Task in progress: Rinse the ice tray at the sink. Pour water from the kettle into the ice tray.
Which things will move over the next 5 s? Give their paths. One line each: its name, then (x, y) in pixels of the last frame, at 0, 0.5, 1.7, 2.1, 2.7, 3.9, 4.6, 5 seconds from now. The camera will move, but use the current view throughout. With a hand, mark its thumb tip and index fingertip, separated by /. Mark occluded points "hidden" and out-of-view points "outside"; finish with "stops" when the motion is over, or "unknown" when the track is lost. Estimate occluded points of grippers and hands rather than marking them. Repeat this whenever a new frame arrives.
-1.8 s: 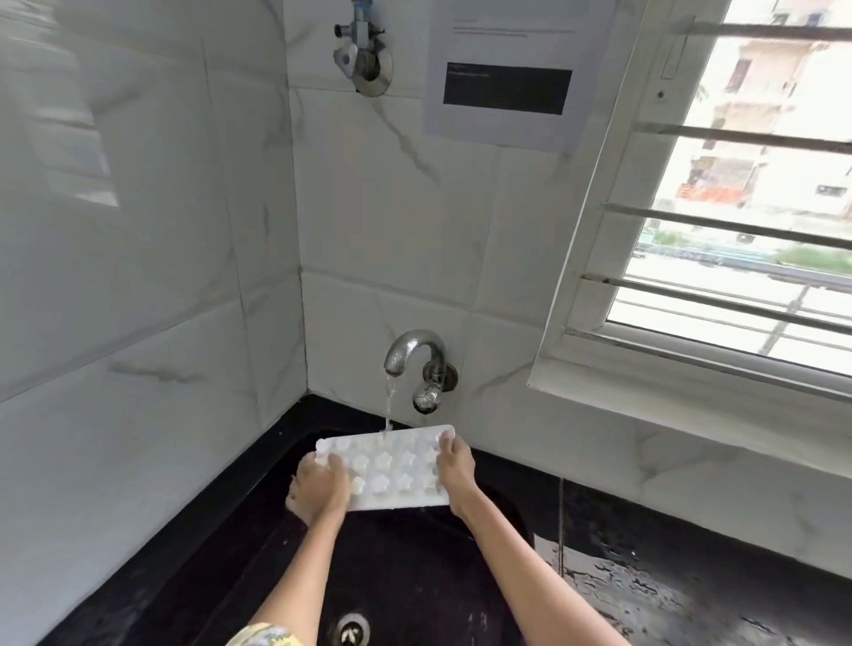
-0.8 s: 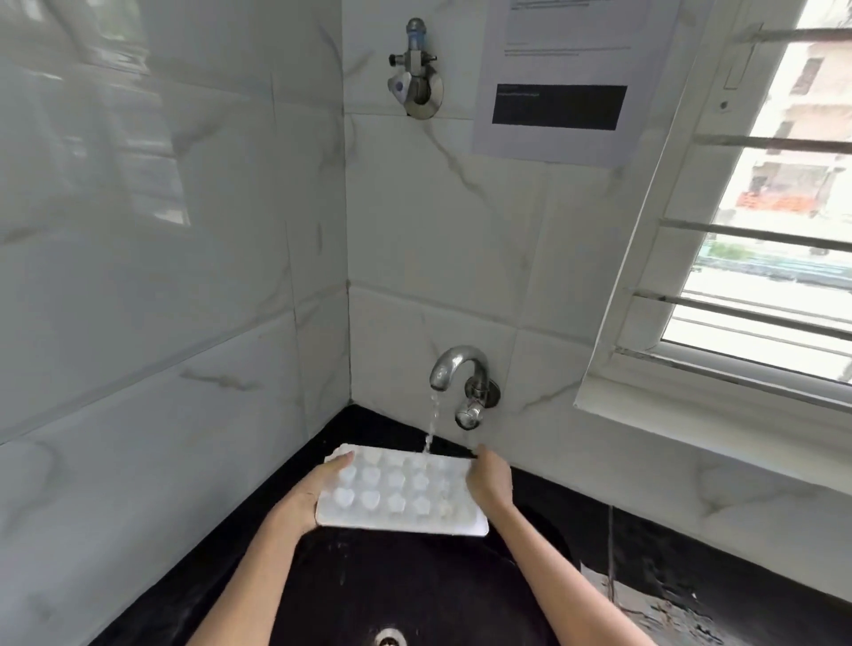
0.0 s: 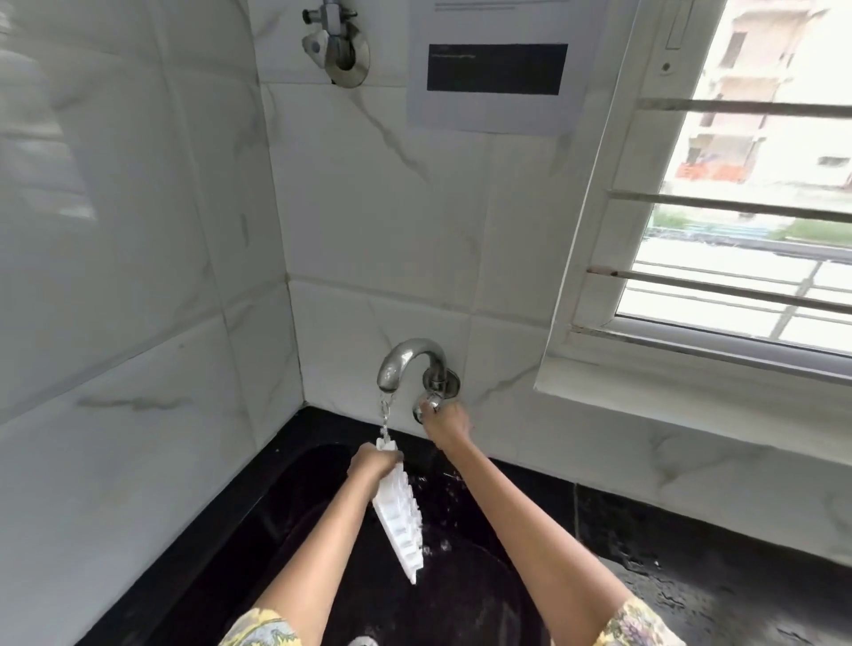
white ice tray: (399, 513) (402, 496) (421, 496) (418, 476) (402, 596) (424, 608) outside outside
left hand: (404, 455)/(383, 457) (404, 514)/(401, 505) (339, 532)/(344, 502) (303, 501)/(333, 459) (406, 516)/(415, 497) (345, 638)/(321, 645) outside outside
right hand: (423, 400)/(428, 422) (430, 398)/(426, 435) (495, 494)/(523, 482) (500, 493)/(504, 493) (402, 564)/(407, 512) (505, 629)/(527, 629) outside outside

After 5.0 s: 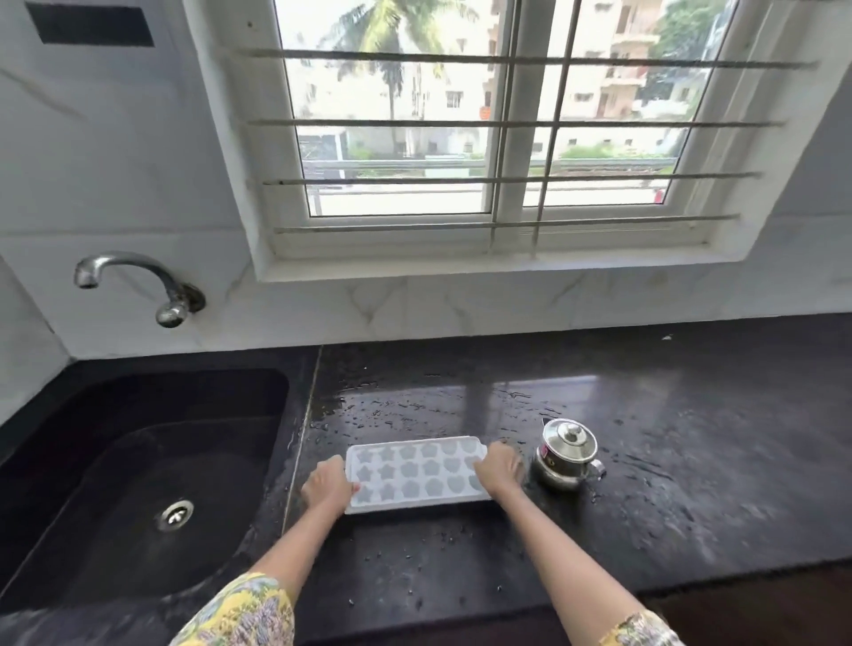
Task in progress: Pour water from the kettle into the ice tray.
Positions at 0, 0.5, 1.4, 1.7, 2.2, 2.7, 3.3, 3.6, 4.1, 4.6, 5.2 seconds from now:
small steel kettle: (566, 454) (566, 454) (509, 424) (450, 419) (418, 420) (419, 423) (417, 423) (416, 423) (414, 424) (412, 424) (432, 425)
left hand: (356, 481)/(339, 473) (389, 502)/(352, 495) (390, 503)/(357, 505) (379, 495)/(363, 484) (349, 473)/(352, 486) (359, 482)/(355, 485) stops
right hand: (475, 460)/(489, 461) (578, 433)/(600, 442) (537, 407)/(534, 422) (464, 394)/(476, 411) (416, 391)/(428, 405) (410, 396)/(425, 409) (408, 398)/(418, 412) (408, 397)/(419, 411) (408, 397)/(420, 408) (407, 396)/(420, 408) (427, 396)/(437, 409)

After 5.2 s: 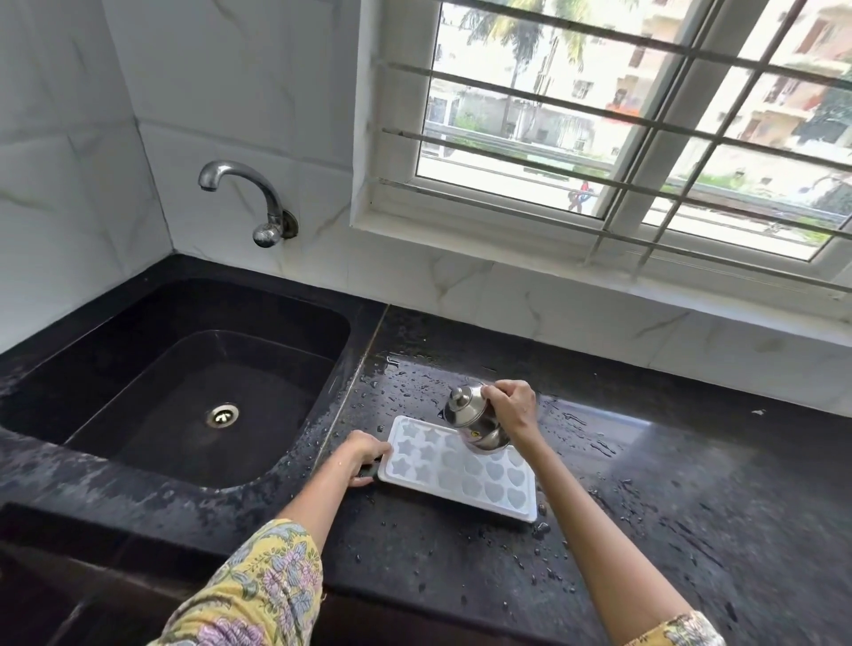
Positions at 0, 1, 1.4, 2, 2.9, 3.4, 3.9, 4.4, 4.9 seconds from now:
small steel kettle: (477, 418) (486, 416) (485, 415) (499, 418) (511, 421) (509, 420) (517, 414) (527, 432) (530, 428)
right hand: (486, 390)/(494, 406) (495, 391)/(504, 408) (493, 389)/(501, 409) (507, 391)/(516, 411) (519, 399)/(529, 417) (518, 398)/(527, 417) (532, 385)/(538, 407) (535, 408)/(542, 427) (543, 405)/(551, 424)

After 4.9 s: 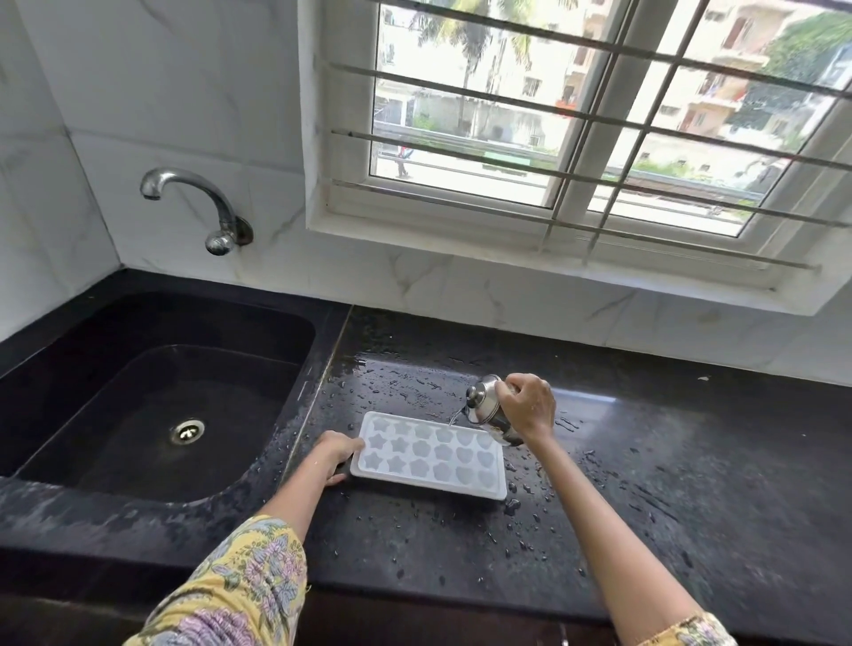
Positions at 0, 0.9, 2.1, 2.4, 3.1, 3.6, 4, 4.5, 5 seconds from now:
small steel kettle: (493, 409) (495, 408) (513, 421) (515, 417) (529, 422) (528, 425) (531, 426) (541, 424) (539, 437)
right hand: (503, 387)/(510, 403) (510, 380)/(515, 401) (526, 403)/(528, 417) (526, 396)/(531, 414) (542, 396)/(540, 415) (540, 403)/(544, 421) (543, 405)/(545, 422) (553, 399)/(553, 418) (550, 413)/(556, 430)

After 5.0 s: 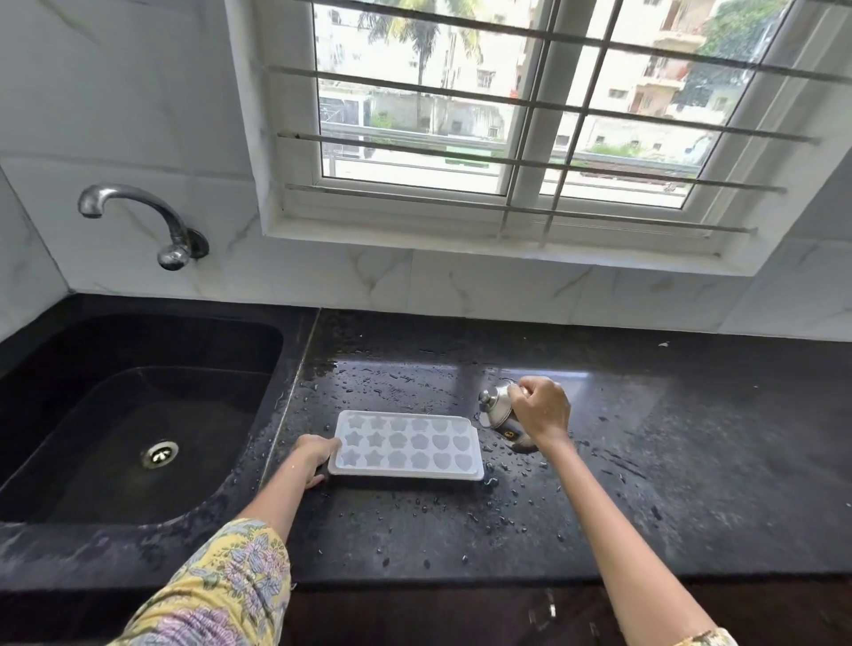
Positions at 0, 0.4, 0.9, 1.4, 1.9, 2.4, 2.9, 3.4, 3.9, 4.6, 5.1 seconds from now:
small steel kettle: (506, 414) (501, 420) (500, 414) (505, 408) (478, 407) (477, 404) (476, 405) (455, 402) (450, 401) (451, 401) (426, 400)
right hand: (515, 390)/(521, 406) (509, 397)/(514, 414) (508, 395)/(513, 410) (514, 378)/(519, 398) (487, 389)/(492, 405) (485, 386)/(490, 402) (485, 383)/(493, 402) (467, 382)/(474, 397) (457, 386)/(465, 402) (462, 382)/(469, 398) (436, 381)/(445, 400)

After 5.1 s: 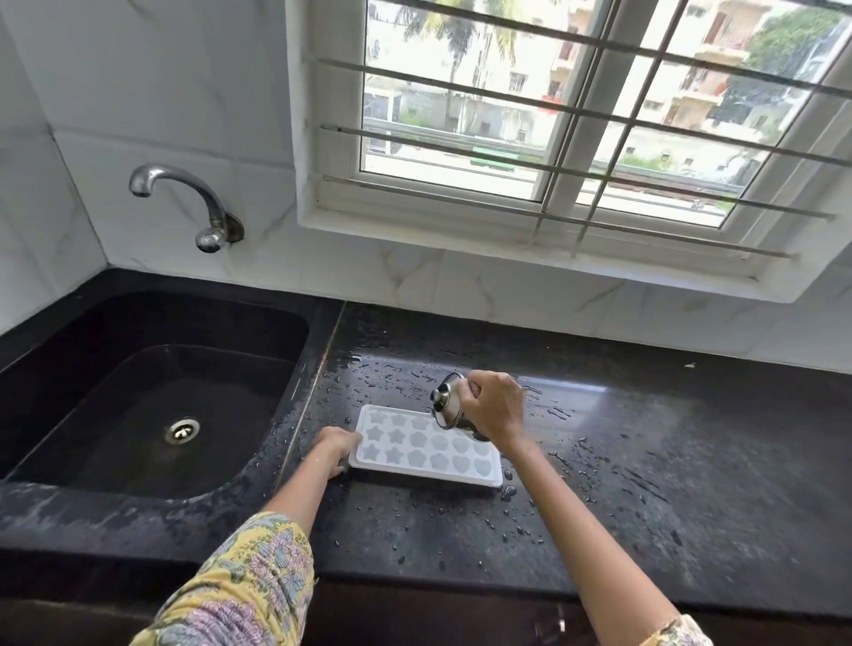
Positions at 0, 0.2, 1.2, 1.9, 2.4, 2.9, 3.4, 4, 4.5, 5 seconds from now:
small steel kettle: (454, 402) (451, 403) (451, 398) (425, 398) (424, 396) (426, 391) (400, 391) (395, 392) (398, 390) (391, 409)
right hand: (465, 384)/(474, 403) (460, 388)/(467, 405) (463, 379)/(471, 399) (433, 374)/(444, 395) (435, 370)/(444, 395) (437, 372)/(450, 391) (412, 371)/(426, 388) (404, 369)/(418, 388) (413, 370)/(426, 386) (401, 389)/(412, 404)

